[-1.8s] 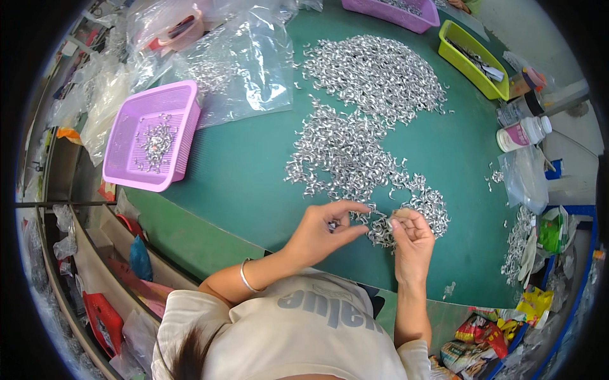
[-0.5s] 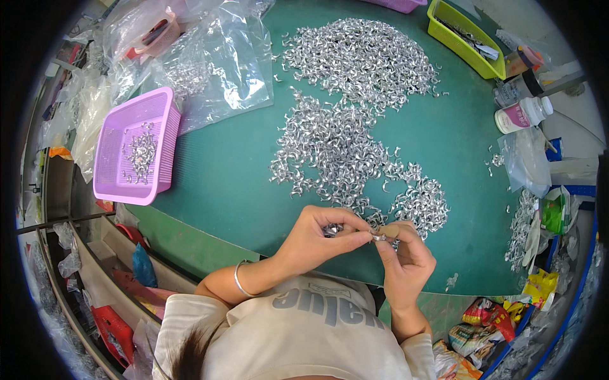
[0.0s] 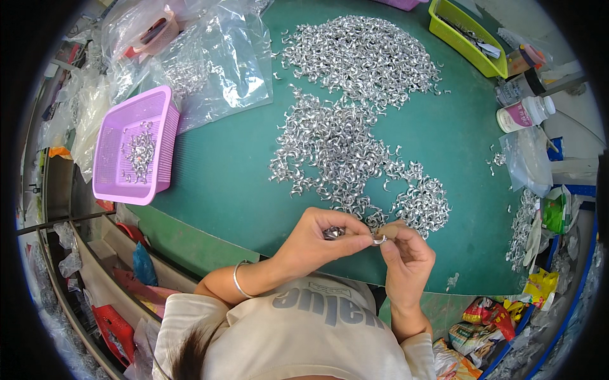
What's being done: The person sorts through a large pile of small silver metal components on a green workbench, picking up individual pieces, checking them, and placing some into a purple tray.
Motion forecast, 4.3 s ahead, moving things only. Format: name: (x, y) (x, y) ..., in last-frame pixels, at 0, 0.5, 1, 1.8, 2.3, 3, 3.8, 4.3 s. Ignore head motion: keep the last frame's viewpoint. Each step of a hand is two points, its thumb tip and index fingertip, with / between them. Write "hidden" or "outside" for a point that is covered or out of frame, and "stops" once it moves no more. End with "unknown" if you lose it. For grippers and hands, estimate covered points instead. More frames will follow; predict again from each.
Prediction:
handful of small silver metal pieces: (333, 233) (330, 237) (329, 239) (323, 246) (333, 229) (330, 228) (328, 228) (326, 222)
small curved silver metal piece: hidden hidden hidden hidden hidden hidden (375, 183) (361, 218)
left hand: (368, 240)/(370, 238) (362, 245)/(370, 236) (363, 247)/(374, 236) (360, 247)/(368, 235) (344, 206)/(351, 226) (352, 215)/(366, 216) (352, 223)/(358, 217) (351, 221)/(357, 218)
right hand: (378, 243)/(382, 231) (373, 253)/(381, 239) (370, 257)/(377, 245) (371, 254)/(376, 244) (389, 189)/(392, 184) (397, 190)/(399, 183) (381, 190)/(387, 183) (372, 224)/(373, 208)

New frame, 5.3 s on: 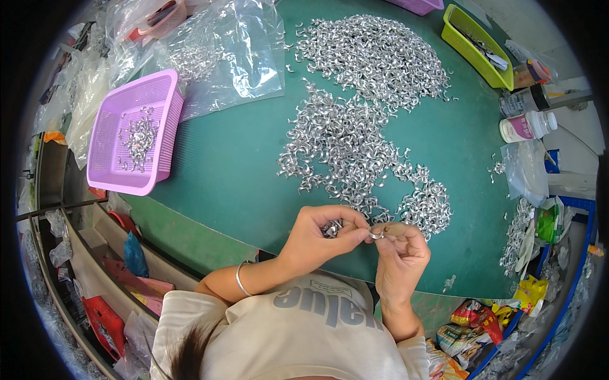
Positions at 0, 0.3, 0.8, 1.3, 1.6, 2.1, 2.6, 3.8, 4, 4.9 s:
handful of small silver metal pieces: (332, 228) (332, 228) (327, 233) (326, 235) (340, 229) (331, 216) (325, 222) (157, 176) (295, 215) (333, 213)
small curved silver metal piece: (377, 236) (376, 236) (374, 239) (371, 240) (408, 234) (482, 239) stops
small curved silver metal piece: hidden hidden hidden hidden hidden hidden hidden hidden (376, 201) (437, 198)
left hand: (362, 233)/(364, 231) (364, 233)/(363, 234) (360, 238)/(363, 234) (360, 241)/(362, 236) (367, 234)/(372, 225) (356, 218)/(361, 209) (350, 217)/(356, 213) (173, 152)/(165, 139) (324, 211)/(328, 190) (363, 214)/(368, 207)
right hand: (377, 238)/(386, 230) (378, 238)/(385, 230) (377, 243)/(377, 231) (376, 243)/(375, 230) (417, 235)/(417, 226) (485, 245)/(487, 243) (383, 189)/(385, 180) (377, 191)/(379, 184) (378, 205)/(383, 196) (436, 203)/(440, 198)

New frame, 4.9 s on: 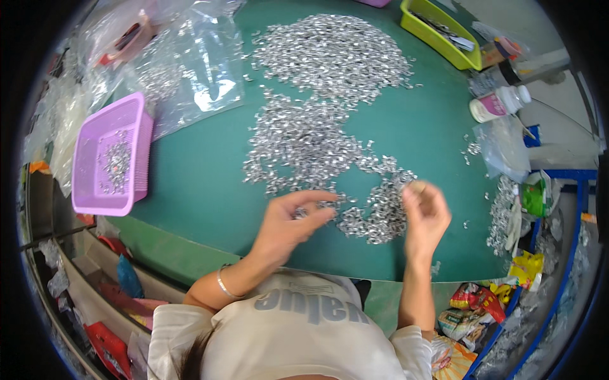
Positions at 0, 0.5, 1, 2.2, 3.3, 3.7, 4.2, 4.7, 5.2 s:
handful of small silver metal pieces: (301, 213) (291, 219) (283, 224) (304, 232) (308, 238) (306, 240) (304, 243) (306, 220) (313, 221)
small curved silver metal piece: (407, 187) (484, 197) stops
small curved silver metal piece: hidden hidden (358, 196) (341, 226) hidden hidden hidden hidden hidden
small curved silver metal piece: hidden hidden hidden hidden hidden hidden hidden (371, 203) (349, 224)
left hand: (331, 211)/(336, 204) (307, 202)/(319, 199) (303, 213)/(309, 212) (335, 235)/(337, 222) (317, 219)/(319, 231) (318, 217)/(329, 228) (322, 219)/(334, 226) (331, 215)/(341, 211) (344, 222)/(349, 218)
right hand: (408, 192)/(412, 187) (435, 173)/(442, 161) (363, 207)/(361, 192) (346, 231)/(350, 223) (374, 200)/(378, 191) (383, 193)/(383, 185) (379, 195)/(379, 194) (373, 205)/(370, 202) (351, 235)/(354, 218)

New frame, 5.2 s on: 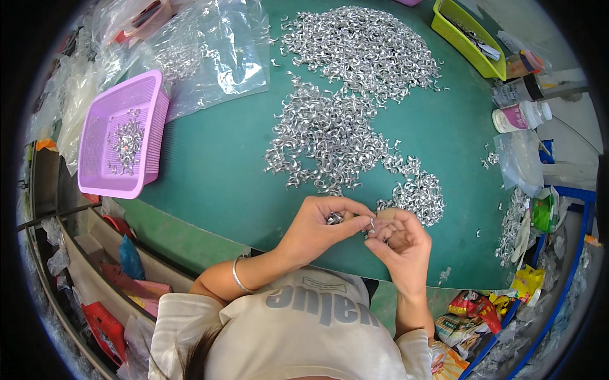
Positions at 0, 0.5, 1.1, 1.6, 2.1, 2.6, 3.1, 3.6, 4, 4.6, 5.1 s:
handful of small silver metal pieces: (334, 218) (327, 233) (326, 248) (309, 229) (295, 214) (310, 228) (309, 240) (307, 249) (308, 252) (302, 249) (298, 246)
small curved silver metal piece: (371, 224) (373, 233) (374, 244) (125, 132) hidden hidden hidden hidden hidden hidden hidden
small curved silver metal piece: hidden hidden hidden hidden hidden (368, 214) (358, 231) (357, 239) (357, 244) (359, 246) (350, 236)
left hand: (366, 222)/(371, 218) (365, 240)/(366, 230) (362, 250)/(370, 238) (126, 140)/(123, 135) (320, 206)/(326, 197) (343, 232)/(347, 215) (346, 238)/(350, 224) (347, 249)/(351, 234) (345, 252)/(350, 238) unknown
right hand: (371, 236)/(376, 218) (374, 239)/(375, 226) (374, 245)/(375, 230) (370, 197)/(375, 185) (374, 192)/(375, 182) (370, 213)/(368, 206) (359, 236)/(362, 221) (359, 241)/(363, 229) (359, 244)/(361, 233) (358, 251)/(364, 238) (360, 242)/(367, 227)

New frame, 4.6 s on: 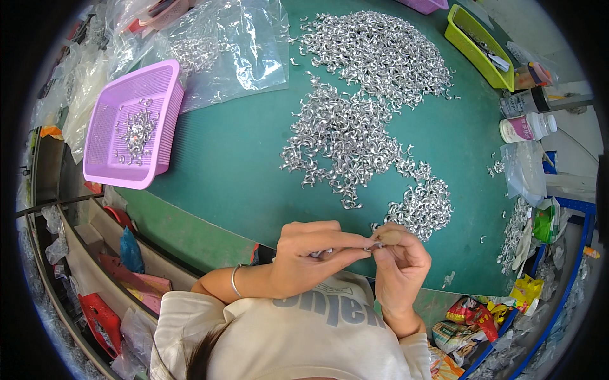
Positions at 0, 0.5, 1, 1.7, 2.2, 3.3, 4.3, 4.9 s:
handful of small silver metal pieces: (319, 247) (315, 244) (173, 176) (310, 223) (332, 222) (315, 240) (319, 242) (306, 217)
small curved silver metal piece: (374, 245) (366, 235) hidden hidden hidden hidden hidden hidden
small curved silver metal piece: hidden hidden (359, 209) (356, 221) (370, 226) (367, 245) (347, 236) hidden
right hand: (372, 251)/(379, 238) (374, 242)/(382, 228) (366, 213)/(370, 202) (363, 222)/(365, 215) (363, 234)/(376, 222) (368, 253)/(379, 240) (372, 235)/(372, 229) (361, 212)/(362, 205)

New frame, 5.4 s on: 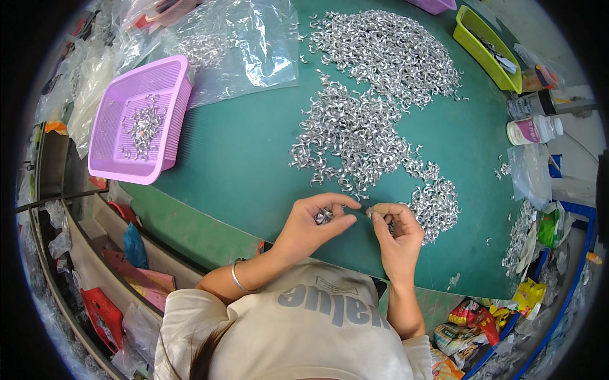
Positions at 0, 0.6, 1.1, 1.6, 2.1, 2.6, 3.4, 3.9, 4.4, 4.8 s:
handful of small silver metal pieces: (324, 217) (278, 199) (172, 166) (309, 216) (310, 215) (322, 220) (291, 211) (316, 223) (321, 227) (324, 228)
small curved silver metal piece: (369, 212) (325, 185) hidden hidden hidden hidden hidden hidden hidden hidden
small curved silver metal piece: hidden (344, 202) (344, 202) (342, 203) (346, 201) (356, 211) hidden hidden hidden hidden
small curved silver metal piece: hidden hidden hidden hidden hidden hidden (354, 213) (359, 227) stops
left hand: (352, 219)/(356, 208) (315, 192)/(313, 187) (190, 134)/(188, 127) (326, 211)/(327, 203) (331, 210)/(334, 198) (349, 218)/(353, 205) (324, 213)/(325, 191) (351, 231)/(353, 221) (354, 232)/(361, 224) (357, 234)/(365, 225)
right hand: (374, 215)/(377, 209) (374, 221)/(379, 208) (372, 202)/(377, 195) (345, 211)/(351, 196) (353, 207)/(357, 200) (361, 211)/(364, 207) (363, 212)/(364, 210) (355, 238)/(365, 222) (361, 237)/(369, 227) (360, 238)/(369, 230)

